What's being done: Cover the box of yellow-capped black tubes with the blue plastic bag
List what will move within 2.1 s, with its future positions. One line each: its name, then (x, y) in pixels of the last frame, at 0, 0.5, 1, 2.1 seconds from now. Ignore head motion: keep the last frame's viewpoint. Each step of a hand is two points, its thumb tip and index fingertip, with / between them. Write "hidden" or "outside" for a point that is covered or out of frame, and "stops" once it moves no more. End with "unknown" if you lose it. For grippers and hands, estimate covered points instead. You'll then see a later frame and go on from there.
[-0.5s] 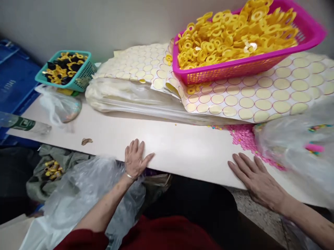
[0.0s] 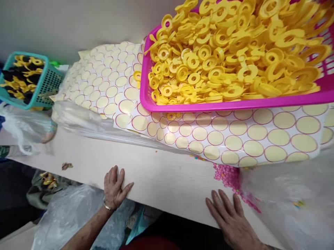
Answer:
left hand: (129, 182)/(123, 170) (132, 182)/(123, 168) (138, 172)/(122, 163) (138, 172)/(123, 163)
right hand: (224, 218)/(206, 199) (221, 220)/(205, 198) (222, 223)/(207, 199) outside

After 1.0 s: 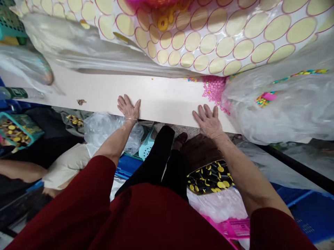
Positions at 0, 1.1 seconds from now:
right hand: (202, 124)/(194, 111) (243, 130)/(270, 124)

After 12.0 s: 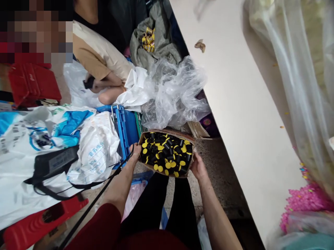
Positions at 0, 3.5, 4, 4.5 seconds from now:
cardboard box of yellow-capped black tubes: (166, 153) (165, 144) stops
light teal plastic stool: (313, 243) (313, 243) outside outside
left hand: (141, 146)/(141, 145) (160, 178)/(161, 176) (172, 191)/(175, 189) (173, 184)/(176, 182)
right hand: (194, 153)/(187, 151) outside (293, 242)/(295, 241) outside

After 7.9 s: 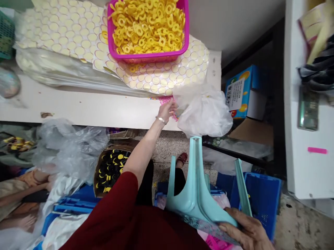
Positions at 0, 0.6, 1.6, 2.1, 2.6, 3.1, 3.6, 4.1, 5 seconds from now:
cardboard box of yellow-capped black tubes: (112, 170) (112, 170) (112, 170) (112, 170) (112, 170) (121, 174) stops
light teal plastic stool: (201, 201) (184, 163) hidden hidden hidden hidden hidden hidden hidden
translucent plastic bag of colorful beads: (202, 110) (194, 115) stops
left hand: (173, 97)/(176, 104) (160, 166)/(159, 166) (163, 140)/(162, 141) (158, 136)/(157, 134) (116, 181)/(110, 181) (111, 201)/(109, 200) (113, 193)/(111, 191) (114, 187)/(112, 188) (94, 202)/(102, 193)
right hand: (219, 214)/(218, 214) (178, 147)/(181, 150) unknown

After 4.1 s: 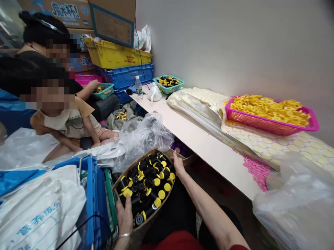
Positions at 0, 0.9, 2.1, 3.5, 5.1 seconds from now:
cardboard box of yellow-capped black tubes: (146, 187) (150, 190) (154, 188) stops
left hand: (126, 197)/(118, 197) (105, 184)/(111, 188) (152, 173)/(137, 160) (134, 149)/(127, 148) (132, 126)/(131, 124)
right hand: (174, 151)/(169, 160) (184, 171)/(181, 170) (187, 140)/(195, 140) (187, 142)/(194, 141) (187, 141)/(192, 143)

